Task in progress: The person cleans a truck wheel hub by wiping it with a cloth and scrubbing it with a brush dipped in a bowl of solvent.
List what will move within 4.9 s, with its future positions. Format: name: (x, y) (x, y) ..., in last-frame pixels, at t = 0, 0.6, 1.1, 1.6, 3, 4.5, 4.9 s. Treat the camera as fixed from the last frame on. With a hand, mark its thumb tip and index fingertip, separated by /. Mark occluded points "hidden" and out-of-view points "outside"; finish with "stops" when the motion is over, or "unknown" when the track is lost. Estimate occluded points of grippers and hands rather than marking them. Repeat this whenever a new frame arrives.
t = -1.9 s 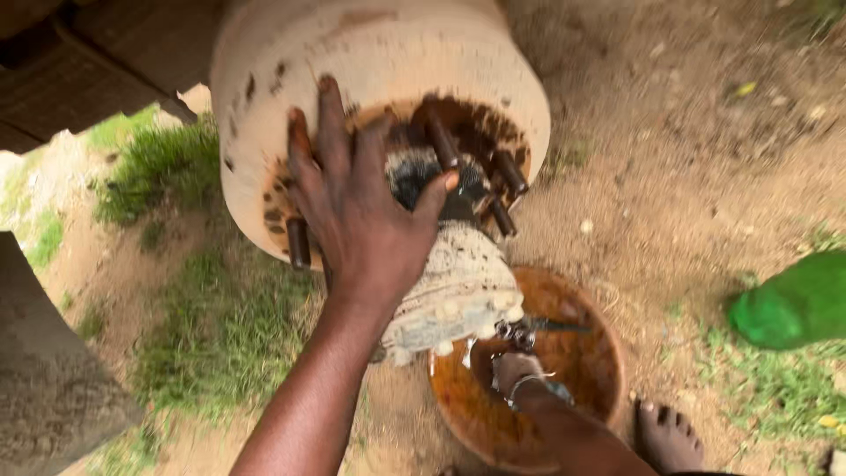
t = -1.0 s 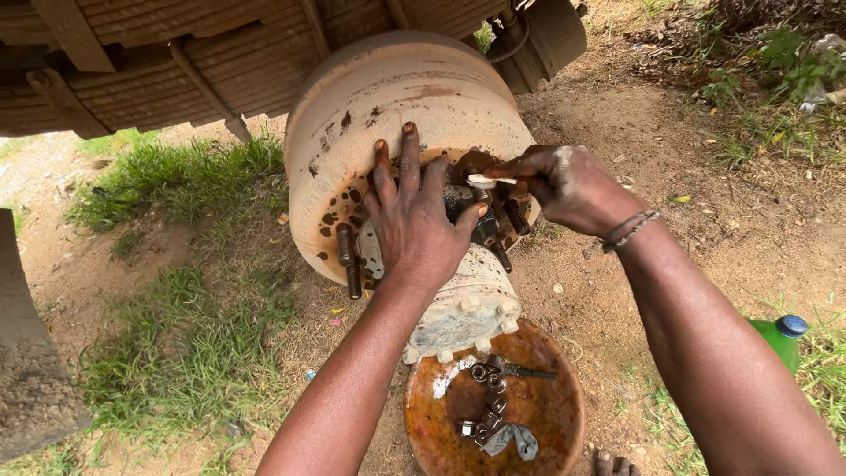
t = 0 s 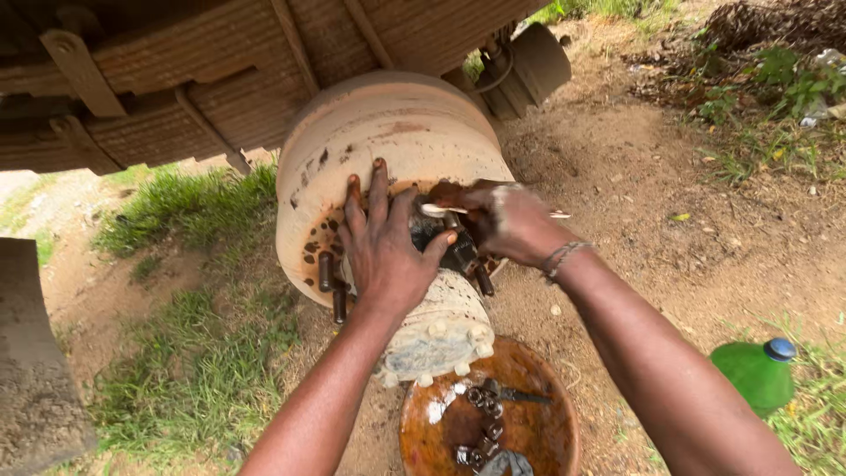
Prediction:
white toothbrush: (476, 212) (475, 219) (474, 226) (487, 168) (482, 174) (499, 210) (474, 220)
right hand: (493, 226)/(461, 210) (492, 225)/(462, 210) (504, 239)/(460, 219) (466, 204)/(498, 223) (481, 193)/(480, 206) (499, 219)/(470, 216) (493, 221)/(474, 211)

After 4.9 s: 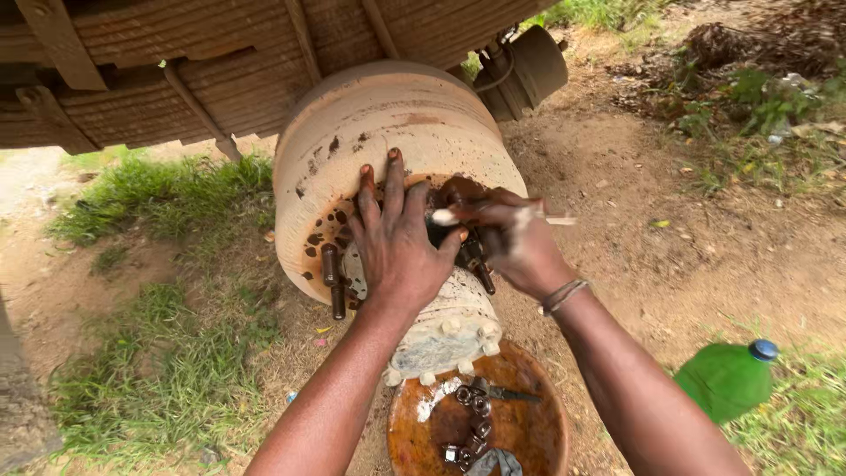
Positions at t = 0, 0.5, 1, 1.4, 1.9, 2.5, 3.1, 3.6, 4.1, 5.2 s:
white toothbrush: (482, 218) (474, 216) (496, 262) outside (488, 444) (484, 408) (538, 247) (504, 197) (495, 212) (493, 212)
right hand: (502, 219)/(482, 210) (486, 230)/(470, 204) (503, 286)/(498, 269) (474, 432)/(471, 432) (470, 419)/(478, 431) (482, 411)/(474, 400) (565, 270)/(545, 253) (511, 198)/(498, 194) (509, 219)/(498, 213) (517, 219)/(503, 217)

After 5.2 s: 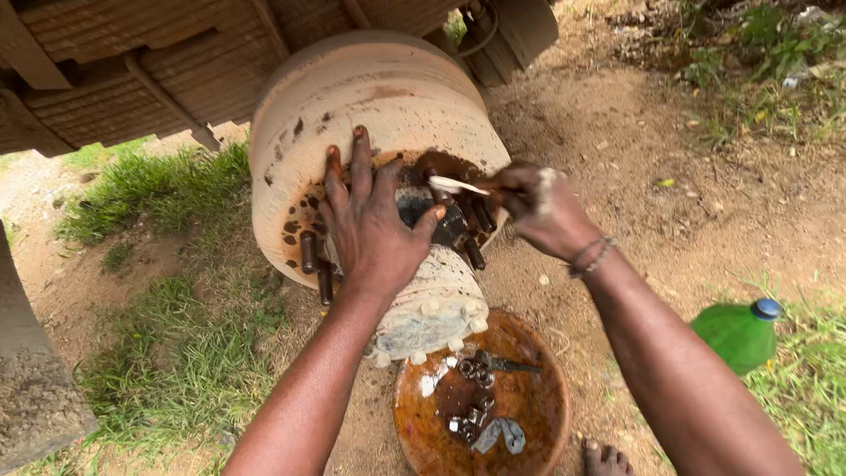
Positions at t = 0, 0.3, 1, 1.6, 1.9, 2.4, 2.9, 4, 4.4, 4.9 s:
white toothbrush: (476, 190) (491, 196) (462, 190) (473, 192) (480, 203) (446, 171) (477, 184) (485, 183) (503, 195) (508, 164)
right hand: (501, 197)/(486, 195) (497, 201)/(486, 199) (505, 176)/(476, 189) (504, 205)/(477, 202) (495, 227)/(484, 212) (485, 182)/(464, 171) (493, 179)/(480, 169) (529, 190)/(509, 180) (510, 170)/(497, 172) (542, 162)/(525, 168)

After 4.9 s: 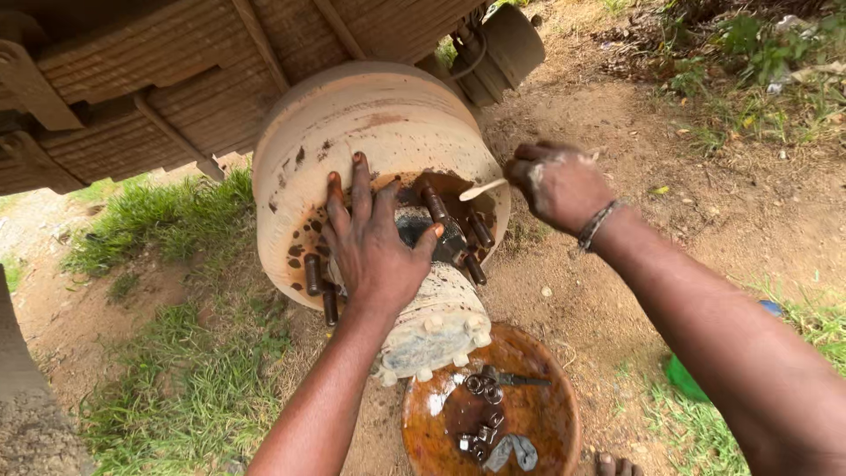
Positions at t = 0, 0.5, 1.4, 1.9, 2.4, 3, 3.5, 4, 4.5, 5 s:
white toothbrush: (505, 181) (503, 203) (487, 214) (483, 197) (476, 234) (483, 421) (453, 421) (546, 255) (526, 226) (520, 233)
left hand: (434, 239)/(391, 192) (433, 239)/(391, 189) (438, 233)/(395, 187) (434, 234)/(394, 188) (437, 236)/(393, 188) (432, 235)/(393, 195) (437, 237)/(397, 193) (446, 248)/(403, 197) (407, 385)/(360, 360) (412, 419)/(383, 407)
right hand: (538, 179)/(521, 184) (525, 203)/(526, 215) (505, 218)/(490, 214) (495, 213)/(473, 203) (495, 248)/(484, 241) (507, 409)/(505, 411) (478, 422)/(473, 416) (564, 277)/(556, 267) (537, 219)/(519, 229) (535, 234)/(525, 234)

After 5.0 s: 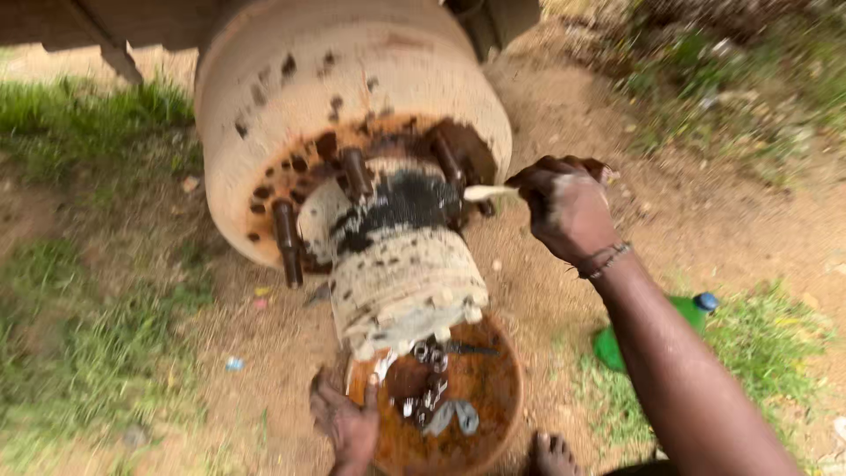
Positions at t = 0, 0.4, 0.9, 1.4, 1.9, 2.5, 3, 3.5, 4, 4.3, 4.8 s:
white toothbrush: (513, 190) (532, 219) (524, 194) (514, 181) (499, 187) (518, 192) (499, 194) (500, 199) (487, 200) (486, 203) (494, 208)
orange bowl: (434, 391) (433, 369) (463, 342) (451, 342) stops
left hand: (363, 382)/(329, 370) (402, 414)/(396, 420) (377, 359)/(373, 358) (273, 315)/(216, 279) (333, 139)/(230, 64) (336, 136)/(240, 59) (337, 140)/(243, 62) (338, 140)/(247, 66) (334, 144)/(245, 69) (335, 141)/(245, 66) (336, 137)/(242, 62)
right hand: (530, 193)/(517, 193) (532, 238)/(526, 225) (544, 188)/(529, 187) (528, 175)/(507, 180) (505, 183)/(492, 182) (513, 197)/(505, 192) (507, 202)/(499, 199) (502, 209)/(495, 206) (504, 206)/(495, 199) (501, 210)/(493, 207) (500, 215)/(493, 212)

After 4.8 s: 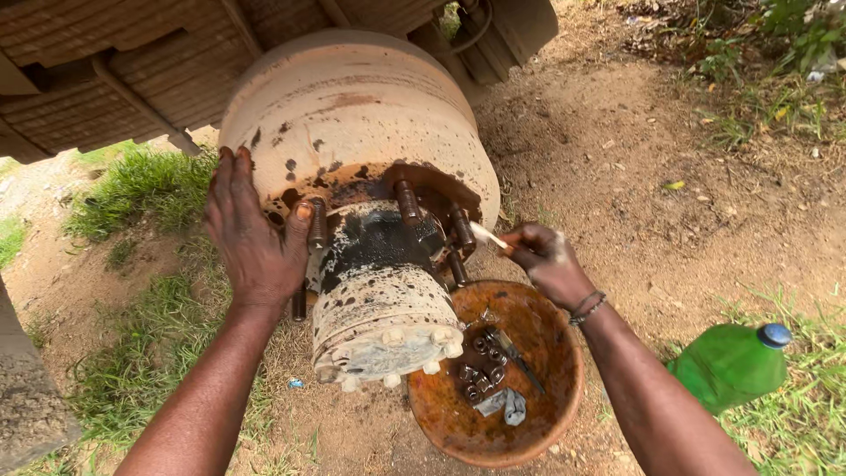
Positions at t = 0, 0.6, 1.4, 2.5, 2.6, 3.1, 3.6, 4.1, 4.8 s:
right hand: (506, 250)/(498, 248) (503, 249)/(499, 246) (506, 250)/(499, 246) (503, 246)/(500, 249) (503, 244)/(501, 245) (504, 250)/(502, 253) (492, 361)/(496, 351) (490, 372)/(488, 362) (520, 241)/(499, 227)

